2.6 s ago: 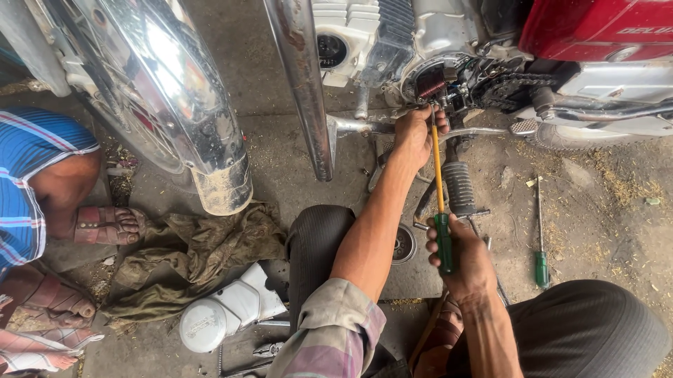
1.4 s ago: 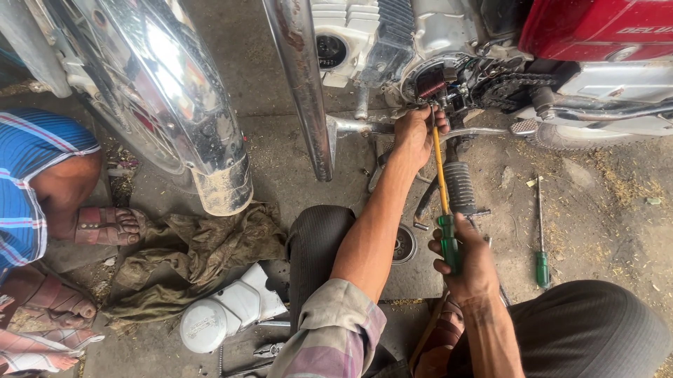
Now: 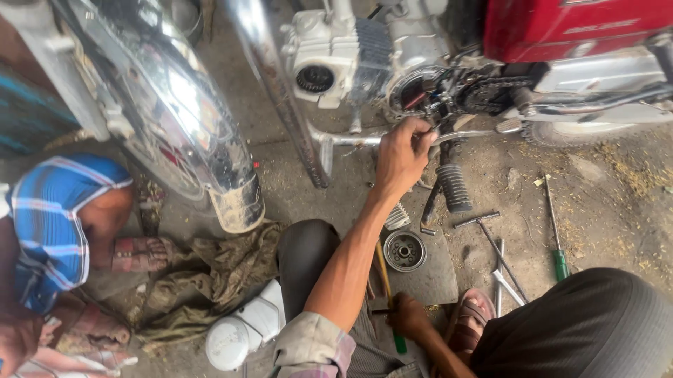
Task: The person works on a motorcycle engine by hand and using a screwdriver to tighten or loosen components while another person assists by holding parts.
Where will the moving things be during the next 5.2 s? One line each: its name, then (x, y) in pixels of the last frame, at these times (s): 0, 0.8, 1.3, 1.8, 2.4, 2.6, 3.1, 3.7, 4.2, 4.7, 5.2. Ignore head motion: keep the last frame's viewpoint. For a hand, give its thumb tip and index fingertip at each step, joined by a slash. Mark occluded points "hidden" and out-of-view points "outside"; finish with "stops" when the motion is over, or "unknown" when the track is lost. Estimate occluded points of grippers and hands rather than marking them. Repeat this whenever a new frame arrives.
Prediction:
yellow-shaft screwdriver with green handle: (387, 289) (406, 299) stops
small metal screw: hidden (495, 164) (510, 186) (519, 185) (519, 184) (514, 186) (512, 191) (509, 191) stops
left hand: (434, 134)/(429, 132) (490, 167)/(491, 159) (501, 185)/(506, 179) (510, 187)/(514, 180) (512, 187)/(513, 180) (507, 190)/(507, 184) (511, 187)/(502, 188) (508, 181)/(497, 188) stops
right hand: (389, 318)/(396, 304) (501, 183)/(509, 165) (511, 191)/(508, 187) (517, 192)/(514, 187) (518, 193)/(522, 186) (518, 197)/(522, 187) (514, 200)/(518, 193) (510, 200)/(514, 192) stops

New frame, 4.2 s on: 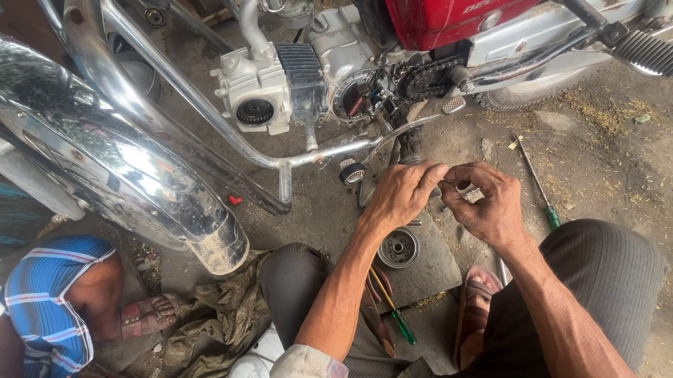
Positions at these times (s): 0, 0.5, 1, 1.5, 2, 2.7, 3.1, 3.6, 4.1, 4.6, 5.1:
left hand: (439, 170)/(438, 177) (437, 170)/(436, 175) (439, 168)/(437, 177) (441, 173)/(436, 182) (438, 173)/(435, 178) (440, 174)/(436, 177) (443, 174)/(439, 179) (440, 180)/(437, 180) (446, 180)/(435, 187) (447, 182)/(439, 188) (442, 179)/(437, 184)
right hand: (446, 186)/(449, 178) (446, 186)/(448, 177) (446, 187)/(448, 178) (446, 187)/(450, 180) (447, 187)/(451, 178) (449, 187)/(452, 180) (449, 188)/(452, 182) (446, 190)/(446, 181) (446, 196)/(452, 191) (446, 193)/(456, 189) (444, 196)/(446, 190)

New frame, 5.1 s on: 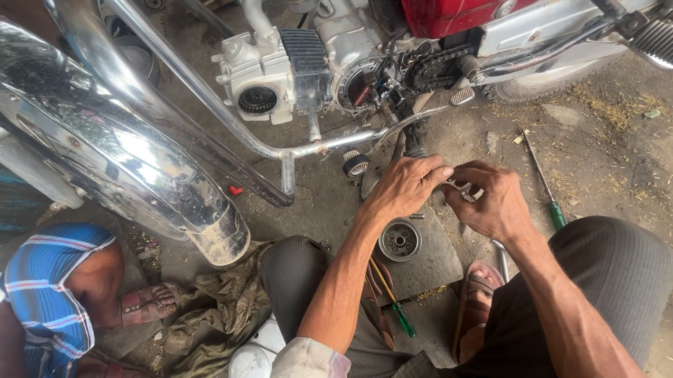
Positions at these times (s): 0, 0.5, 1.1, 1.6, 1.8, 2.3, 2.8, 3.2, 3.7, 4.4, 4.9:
yellow-shaft screwdriver with green handle: (389, 292) (389, 292) (389, 292) (389, 292) (389, 292) (389, 292) (389, 292) (389, 292) (389, 292) (389, 292) (385, 276)
left hand: (448, 170)/(442, 175) (449, 169)/(440, 177) (448, 168)/(443, 170) (442, 162)/(441, 162) (443, 161)/(438, 171) (442, 160)/(438, 177) (429, 150)/(424, 169) (392, 137)/(390, 139) (385, 140)/(384, 136) (383, 148)/(383, 142) (370, 130)/(372, 130)
right hand: (449, 188)/(451, 181) (451, 185)/(457, 184) (449, 184)/(450, 181) (442, 183)/(447, 176) (446, 179)/(450, 177) (445, 178)/(451, 174) (444, 184)/(443, 184) (400, 250)/(400, 253) (404, 254)/(401, 250) (437, 247)/(433, 249) (397, 308)/(408, 299)

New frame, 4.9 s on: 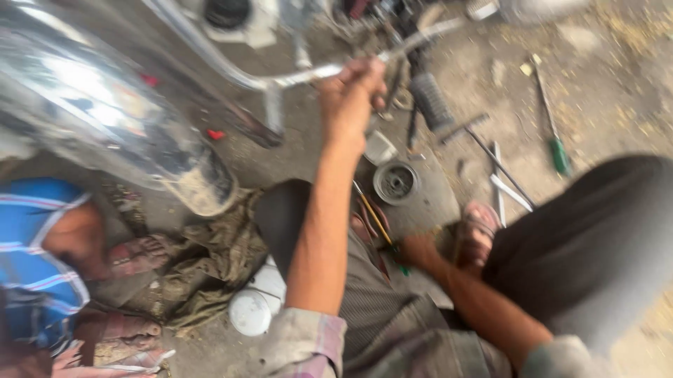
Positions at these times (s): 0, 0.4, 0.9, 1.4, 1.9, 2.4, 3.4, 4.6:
yellow-shaft screwdriver with green handle: (381, 228) (386, 250) (410, 272) (416, 240) (345, 206) (330, 168) (351, 150) (352, 146)
left hand: (374, 65)/(376, 64) (378, 59)/(376, 55) (375, 43)/(373, 39) (375, 41)/(375, 38) (369, 35)/(373, 35) (373, 45)/(372, 35) (389, 73)/(393, 67) (400, 83)/(396, 85)
right hand: (391, 258)/(402, 249) (403, 259)/(408, 255) (446, 269)/(445, 267) (452, 254)/(444, 247) (431, 207)/(434, 184) (423, 169)/(430, 144) (431, 147)/(405, 159) (420, 161)/(425, 149)

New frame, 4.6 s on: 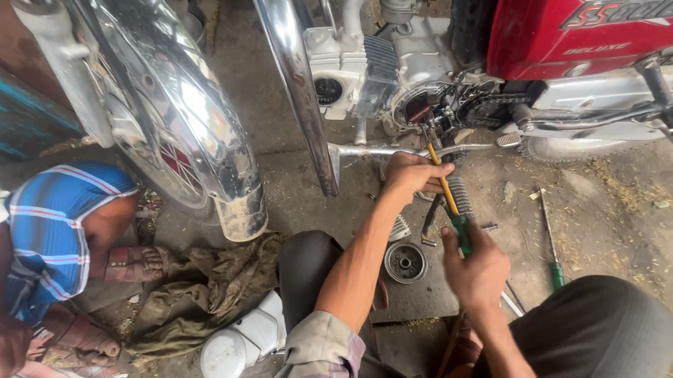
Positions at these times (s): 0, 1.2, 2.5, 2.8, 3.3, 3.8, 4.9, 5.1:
left hand: (445, 170)/(440, 171) (446, 163)/(429, 133) (436, 162)/(413, 137) (440, 163)/(423, 136) (437, 160)/(419, 135) (438, 157)/(417, 136) (442, 159)/(426, 138) (436, 159)/(419, 141)
right hand: (458, 231)/(461, 224) (462, 230)/(467, 221) (456, 228)/(460, 216) (454, 236)/(450, 232) (444, 231)/(455, 215) (448, 230)/(459, 214) (469, 233)/(460, 226) (452, 231)/(461, 214)

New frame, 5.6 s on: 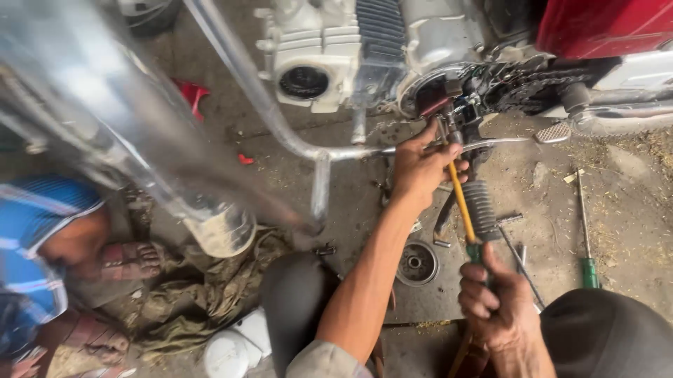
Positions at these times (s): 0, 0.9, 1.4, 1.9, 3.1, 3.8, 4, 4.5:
left hand: (459, 148)/(442, 119) (452, 148)/(434, 121) (453, 141)/(439, 115) (449, 145)/(438, 123) (457, 141)/(441, 117) (450, 137)/(442, 112) (449, 137)/(440, 116) (445, 138)/(441, 124)
right hand: (481, 249)/(474, 238) (460, 251)/(472, 234) (484, 246)/(480, 233) (484, 245)/(473, 236) (469, 263)/(482, 248) (481, 262)/(490, 246) (488, 258)/(477, 257) (477, 259)/(483, 245)

